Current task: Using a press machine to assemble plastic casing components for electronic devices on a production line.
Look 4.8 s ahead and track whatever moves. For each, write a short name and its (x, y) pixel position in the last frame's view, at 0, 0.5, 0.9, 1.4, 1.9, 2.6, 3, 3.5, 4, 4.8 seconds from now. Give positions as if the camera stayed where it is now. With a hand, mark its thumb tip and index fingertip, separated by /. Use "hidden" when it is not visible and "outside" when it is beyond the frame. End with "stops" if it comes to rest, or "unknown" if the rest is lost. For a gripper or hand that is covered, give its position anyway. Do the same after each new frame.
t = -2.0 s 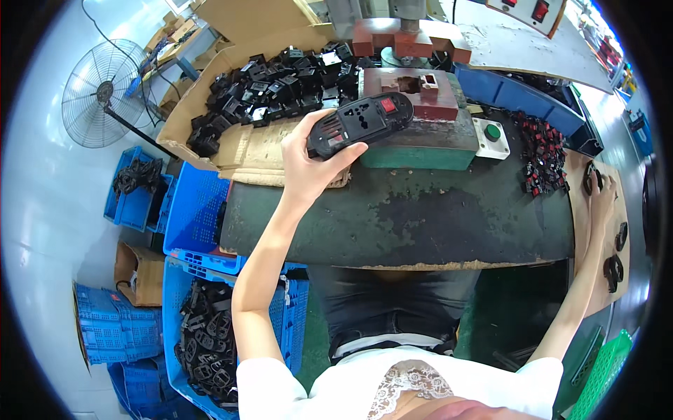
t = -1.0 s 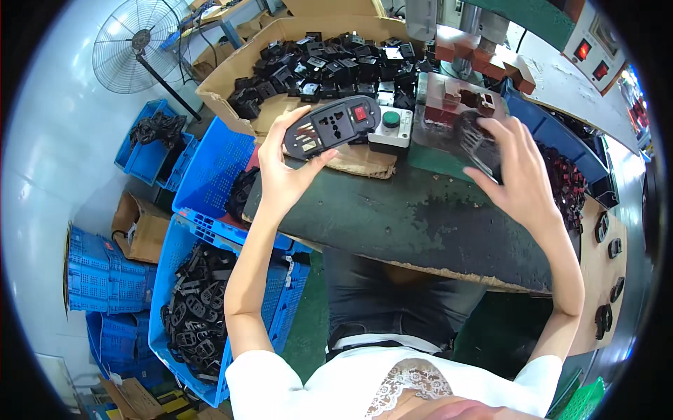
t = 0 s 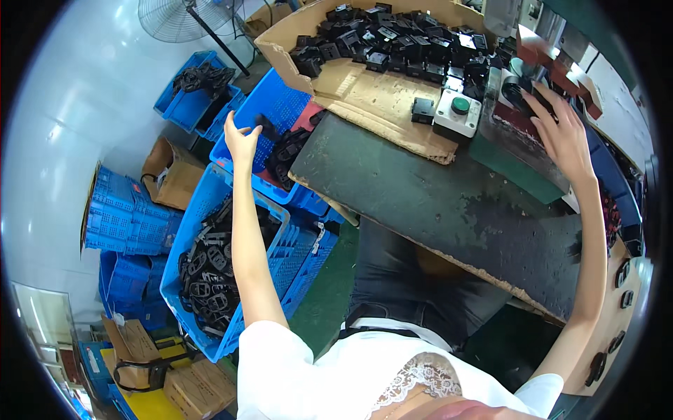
black oval plastic casing: (526, 98) (517, 112) (519, 105) (535, 100) stops
black square socket module: (423, 110) (424, 111) (410, 79) (451, 87) (473, 107) (507, 67) (536, 88) (540, 95) stops
small red rocker switch: hidden hidden hidden hidden hidden hidden hidden (588, 204) (603, 185) (555, 108)
left hand: (259, 122)/(236, 110) (427, 131)/(432, 99) (415, 92)/(405, 55) (429, 79)/(450, 60) (464, 99)/(464, 86) (503, 78)/(501, 49) (530, 100)/(536, 79) (527, 100)/(532, 88) (461, 100)/(466, 92) (456, 113)/(453, 104)
right hand: (540, 117)/(529, 91) (522, 133)/(520, 110) (523, 123)/(526, 90) (559, 131)/(561, 103) (607, 198)/(608, 194) (587, 224)/(590, 214) (589, 214)/(591, 204) (582, 211)/(583, 198) (594, 188)/(598, 175) (557, 112)/(556, 104)

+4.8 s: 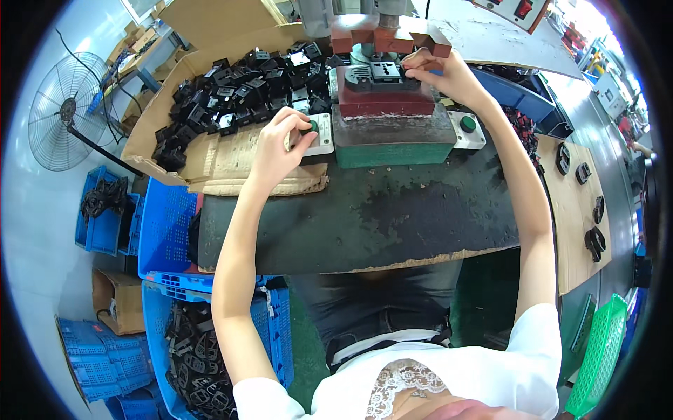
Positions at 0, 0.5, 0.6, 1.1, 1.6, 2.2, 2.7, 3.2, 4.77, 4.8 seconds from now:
black oval plastic casing: (381, 76) (381, 76) (381, 76) (381, 76) (381, 76) (381, 76) (381, 76) (381, 76) (261, 147) (249, 153)
black square socket module: (385, 71) (385, 71) (385, 71) (385, 71) (385, 71) (385, 71) (385, 71) (385, 71) (259, 147) (247, 154)
small red rocker switch: (405, 71) (405, 72) (405, 72) (405, 72) (405, 71) (405, 74) (405, 74) (405, 74) (282, 134) (268, 139)
black oval plastic casing: (563, 159) (563, 159) (563, 159) (563, 159) (563, 159) (563, 159) (563, 159) (563, 159) (375, 77) (373, 76)
left hand: (312, 135)/(305, 129) (312, 135)/(306, 130) (312, 136)/(307, 135) (312, 134)/(304, 137) (312, 136)/(303, 137) (322, 139)/(307, 145) (324, 143)/(301, 151) (321, 141)/(301, 150) (268, 166)/(246, 129) (254, 172)/(231, 138)
right hand: (410, 73)/(407, 66) (431, 71)/(426, 62) (455, 85)/(453, 76) (446, 96)/(444, 85) (410, 70)/(406, 67) (475, 133)/(479, 124) (465, 126)/(472, 118) (520, 126)/(524, 123) (385, 91)/(366, 75) (377, 88)/(358, 75)

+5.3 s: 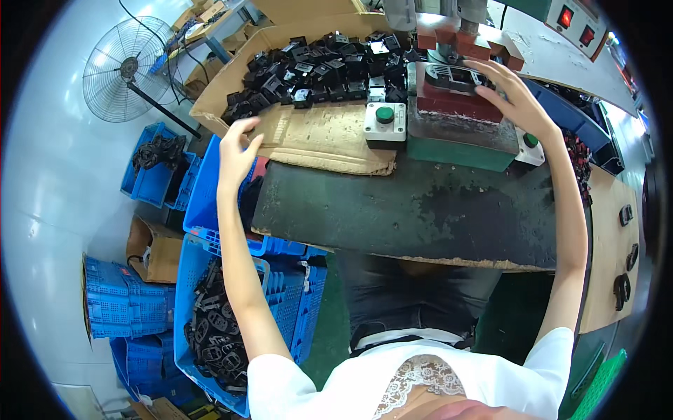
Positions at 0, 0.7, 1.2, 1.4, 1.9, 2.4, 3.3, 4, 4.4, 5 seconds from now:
black square socket module: hidden (298, 89) (308, 119) (310, 125) (309, 96) (342, 96) (347, 110) (461, 73) stops
small red rocker switch: hidden hidden hidden (554, 139) (543, 118) (499, 71) (484, 74) stops
left hand: (261, 138)/(256, 122) (296, 94)/(291, 75) (316, 110)/(302, 95) (318, 134)/(305, 110) (297, 98)/(302, 95) (337, 112)/(331, 91) (344, 125)/(344, 101) (458, 82)/(462, 62) (458, 87)/(457, 72) (380, 112)/(379, 106)
right hand: (480, 89)/(470, 62) (579, 148)/(576, 142) (556, 151)/(552, 139) (554, 149)/(549, 132) (540, 129)/(536, 101) (502, 84)/(499, 66) (487, 80)/(482, 64) (480, 81)/(475, 62) stops

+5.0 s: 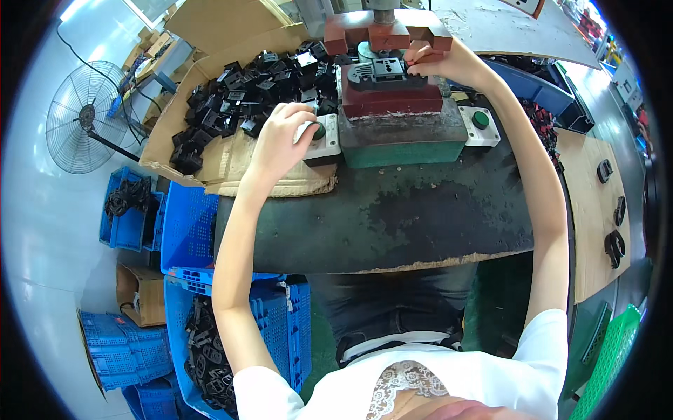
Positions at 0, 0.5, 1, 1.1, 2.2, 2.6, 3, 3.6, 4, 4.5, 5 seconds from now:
black oval plastic casing: (386, 75) (386, 75) (386, 75) (386, 75) (386, 75) (386, 75) (386, 75) (398, 118) (382, 124) (344, 127) (293, 136)
black square socket module: (388, 68) (388, 68) (388, 68) (388, 68) (388, 68) (388, 68) (388, 68) (401, 120) (381, 124) (337, 126) (289, 137)
small red rocker switch: (410, 65) (413, 67) (412, 67) (412, 69) (412, 69) (412, 69) (412, 69) (434, 126) (422, 126) (380, 111) (330, 123)
black oval plastic casing: (619, 210) (619, 210) (619, 210) (619, 210) (619, 210) (619, 210) (619, 210) (619, 210) (619, 210) (619, 210) (609, 197)
left hand: (314, 127)/(312, 121) (317, 137)/(315, 130) (317, 139)/(316, 130) (316, 140)/(317, 131) (322, 138)/(306, 139) (318, 140)/(296, 143) (340, 94)/(333, 69) (366, 134)/(364, 91) (360, 152)/(338, 96) (323, 170)/(300, 115) (284, 173)/(242, 119)
right hand: (412, 70)/(406, 56) (418, 69)/(413, 60) (421, 71)/(413, 61) (430, 66)/(423, 55) (482, 128)/(483, 118) (477, 130)/(476, 123) (468, 127)/(468, 122) (478, 125)/(480, 118) (482, 127)/(479, 115) (615, 207)/(624, 202) (607, 205)/(608, 201)

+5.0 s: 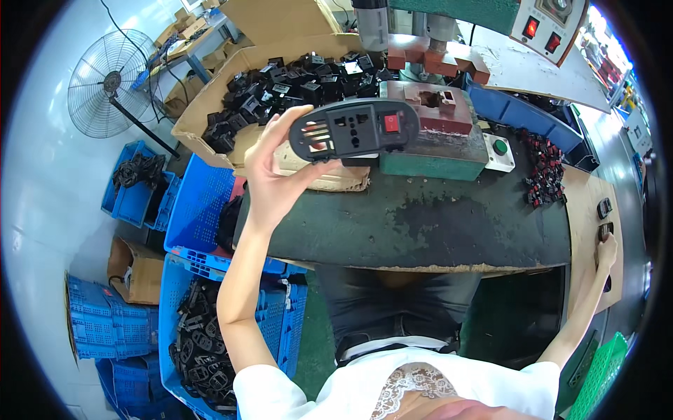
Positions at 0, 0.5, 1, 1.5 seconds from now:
black oval plastic casing: (353, 129) (259, 144) hidden hidden
black square socket module: (352, 129) (257, 144) hidden hidden
small red rocker switch: (391, 124) (279, 132) hidden hidden
black oval plastic casing: (606, 232) (599, 203) (505, 124) (457, 99)
left hand: (335, 162)/(308, 105) (252, 170)/(227, 138) (207, 176)/(183, 160) (286, 136)/(282, 118)
right hand: (604, 242)/(605, 238) (595, 200)/(599, 205) (532, 99)/(524, 93) (455, 70)/(449, 63)

